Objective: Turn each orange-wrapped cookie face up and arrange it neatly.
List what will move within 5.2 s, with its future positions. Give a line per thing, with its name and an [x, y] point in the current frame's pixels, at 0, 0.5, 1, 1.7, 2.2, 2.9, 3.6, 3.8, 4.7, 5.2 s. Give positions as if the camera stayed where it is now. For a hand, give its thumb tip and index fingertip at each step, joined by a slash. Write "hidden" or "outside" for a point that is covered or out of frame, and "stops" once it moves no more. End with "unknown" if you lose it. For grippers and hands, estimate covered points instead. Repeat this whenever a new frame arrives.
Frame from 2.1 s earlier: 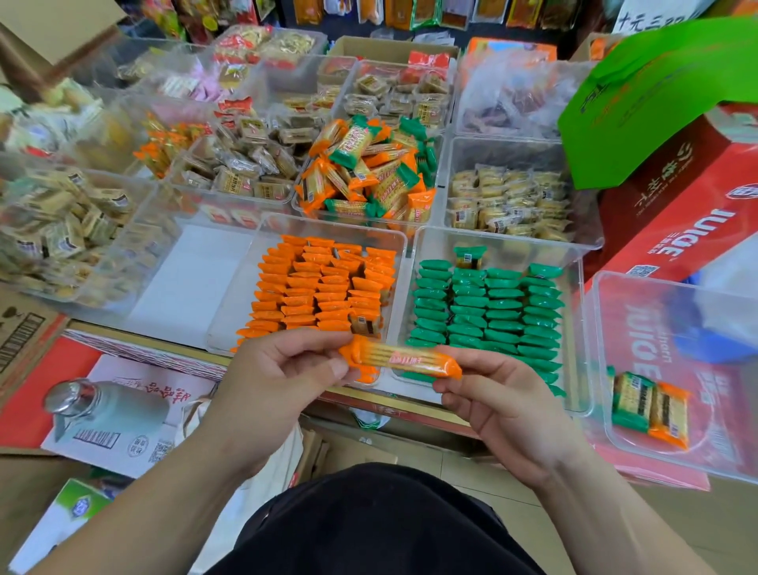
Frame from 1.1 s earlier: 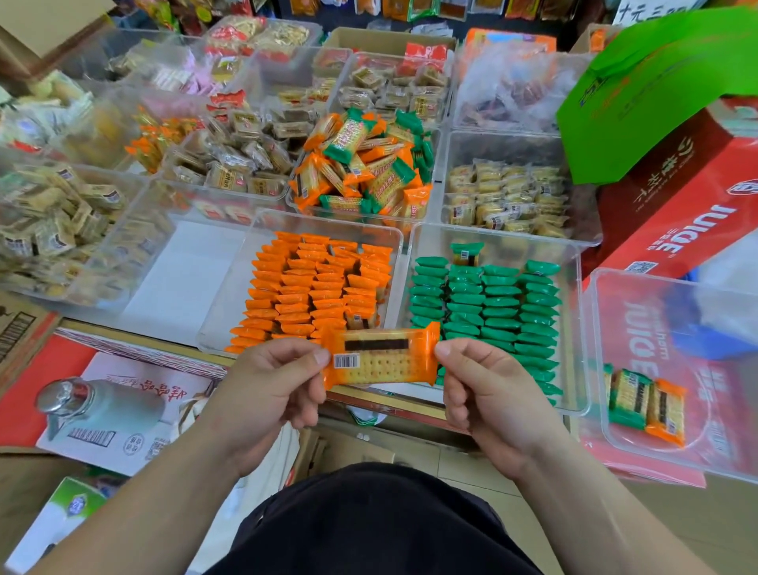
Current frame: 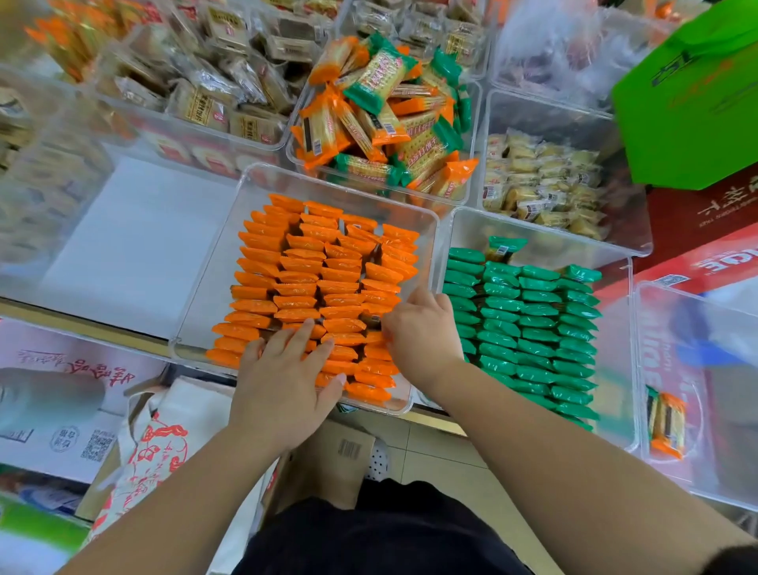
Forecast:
orange-wrapped cookie packet: hidden [377, 308] [386, 302] [450, 358] [470, 428] [491, 453] [470, 440] [461, 415] [384, 318] [377, 321]
left hand: [340, 374]/[321, 354] [341, 379]/[328, 344] [396, 377]/[380, 335] [381, 339]/[405, 365] [378, 410]/[395, 415] [436, 443]/[448, 454] [399, 416]/[407, 453] [392, 410]/[399, 418] [377, 373]/[359, 327] [375, 374]/[352, 322]
right hand: [399, 339]/[392, 343] [385, 313]/[387, 309] [397, 296]/[406, 293] [493, 368]/[498, 379] [549, 452]/[537, 463] [537, 453]/[521, 443] [514, 435]/[558, 474] [517, 404]/[500, 418] [387, 314]/[384, 310] [389, 301]/[387, 297]

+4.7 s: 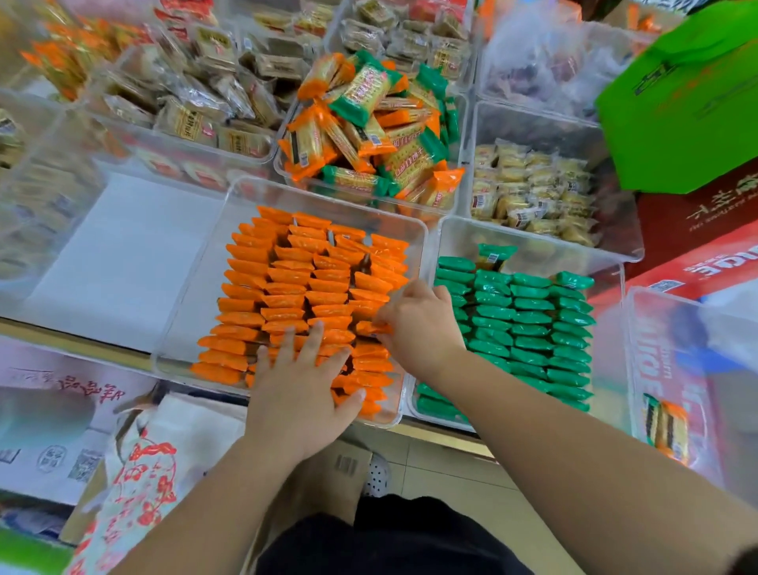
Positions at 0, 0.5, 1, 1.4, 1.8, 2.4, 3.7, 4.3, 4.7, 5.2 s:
orange-wrapped cookie packet: hidden [367, 310] [369, 302] [421, 294] [440, 368] [464, 448] [450, 409] [391, 302] [370, 321] [376, 325]
left hand: [365, 385]/[348, 337] [363, 386]/[340, 333] [390, 386]/[372, 324] [393, 384]/[370, 336] [377, 378]/[400, 374] [390, 459]/[403, 477] [367, 407]/[385, 408] [379, 372]/[361, 329] [373, 370]/[362, 326] [382, 370]/[367, 322]
right hand: [375, 324]/[373, 320] [377, 311]/[376, 307] [384, 295]/[385, 292] [428, 297]/[450, 309] [473, 385]/[488, 392] [526, 465]/[509, 455] [513, 380]/[479, 399] [404, 304]/[400, 286] [379, 317]/[378, 315] [374, 297]/[377, 291]

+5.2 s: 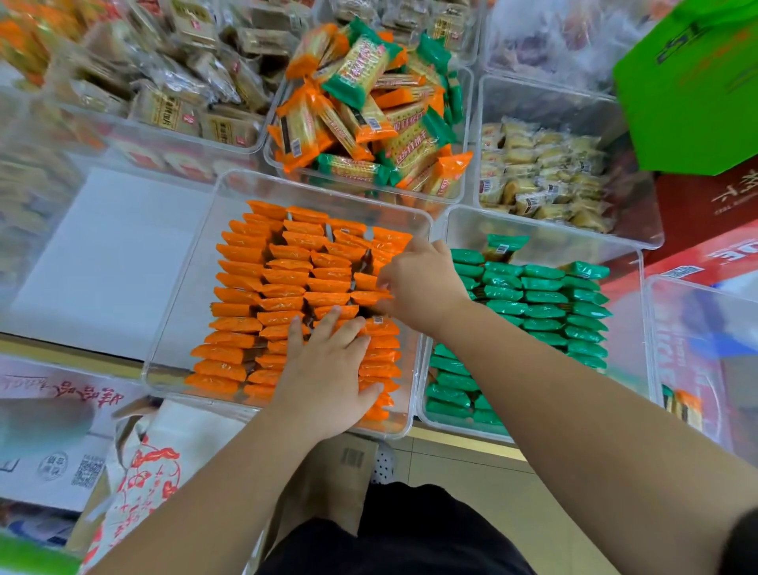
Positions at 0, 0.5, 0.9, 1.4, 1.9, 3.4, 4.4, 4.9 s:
orange-wrapped cookie packet: [372, 296] [387, 286] [447, 315] [456, 429] [482, 486] [442, 479] [405, 317] [388, 308]
left hand: [389, 376]/[371, 323] [390, 372]/[372, 331] [390, 375]/[376, 333] [385, 443]/[401, 423] [370, 498]/[404, 529] [386, 486]/[377, 459] [371, 311]/[366, 290] [361, 277]/[353, 274]
right hand: [378, 298]/[381, 290] [418, 283]/[424, 292] [483, 324]/[495, 337] [508, 453]/[517, 474] [573, 508]/[557, 505] [513, 504]/[505, 516] [421, 326]/[418, 316] [402, 324]/[404, 321]

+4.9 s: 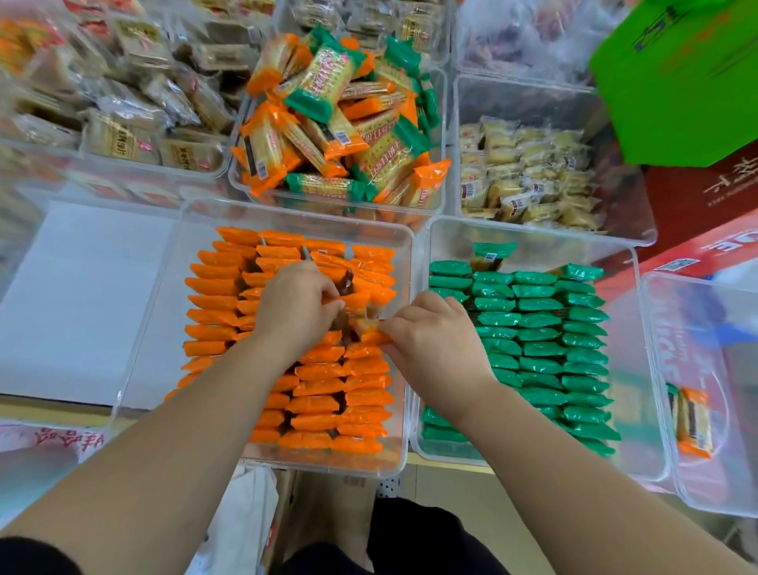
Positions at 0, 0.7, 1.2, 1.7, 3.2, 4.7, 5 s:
orange-wrapped cookie packet: [352, 302] [324, 295] [334, 380] [408, 496] [422, 501] [386, 323] [365, 311]
orange-wrapped cookie packet: hidden hidden hidden hidden hidden [346, 284] [306, 295]
left hand: [344, 300]/[335, 298] [298, 287]/[300, 294] [277, 394]/[268, 396] [352, 510]/[342, 507] [344, 514]/[359, 538] [328, 275]/[323, 269] [276, 300]/[275, 300]
right hand: [390, 349]/[392, 346] [383, 343]/[375, 342] [395, 396]/[388, 381] [483, 536]/[499, 528] [506, 499]/[512, 538] [405, 336]/[397, 325] [388, 333]/[382, 323]

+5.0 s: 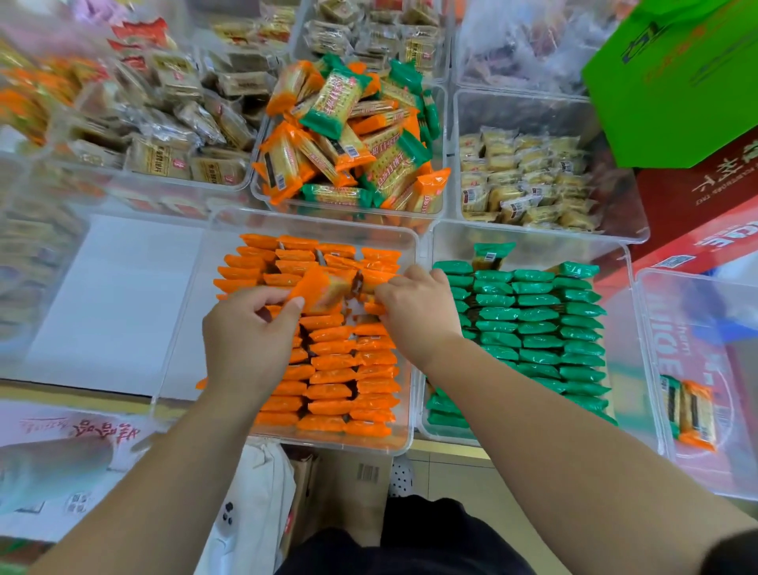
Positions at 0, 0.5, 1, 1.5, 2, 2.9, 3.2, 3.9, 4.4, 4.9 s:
orange-wrapped cookie packet: [321, 289] [305, 360] [385, 404] [454, 480] [463, 488] [430, 495] [442, 418] [383, 289] [372, 301] hidden
left hand: [295, 294]/[295, 294] [278, 368]/[276, 364] [334, 426]/[329, 414] [372, 474]/[377, 493] [368, 494]/[390, 494] [364, 468]/[350, 500] [371, 434]/[379, 417] [350, 372]/[334, 334] [361, 368]/[344, 312] [385, 348]/[371, 289]
right hand: [395, 327]/[389, 317] [387, 326]/[388, 332] [437, 418]/[435, 413] [572, 555]/[541, 503] [526, 488]/[520, 480] [504, 441]/[526, 486] [508, 394]/[488, 414] [398, 294]/[392, 274] [391, 298]/[376, 296] [393, 276]/[390, 273]

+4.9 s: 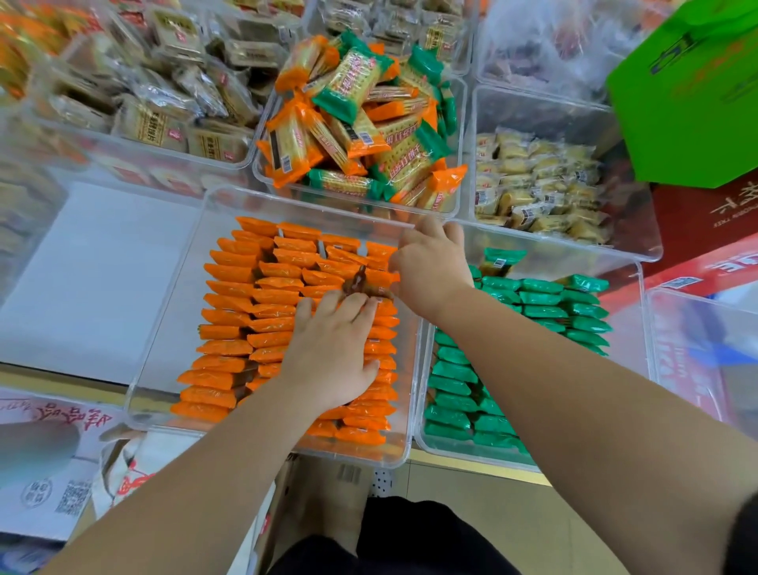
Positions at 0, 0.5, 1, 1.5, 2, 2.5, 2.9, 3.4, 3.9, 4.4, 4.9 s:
orange-wrapped cookie packet: [380, 277] [386, 261] [440, 319] [466, 447] [468, 536] [487, 525] [486, 536] [477, 522] [461, 466] [445, 391] [404, 274]
left hand: [385, 351]/[375, 287] [392, 339]/[372, 308] [384, 331]/[380, 311] [415, 473]/[394, 436] [374, 517]/[371, 531] [365, 535]/[412, 510] [389, 507]/outside [368, 477]/[380, 499] [358, 444]/[376, 441] [388, 402]/[386, 366] [352, 362]/[332, 314]
right hand: [398, 275]/[395, 271] [410, 262]/[408, 262] [464, 327]/[475, 335] [522, 471]/[541, 461] outside/[541, 528] outside/[548, 523] [554, 509]/[599, 543] outside/[565, 556] [561, 462]/[532, 478] [493, 411]/[493, 382] [413, 279]/[410, 255]

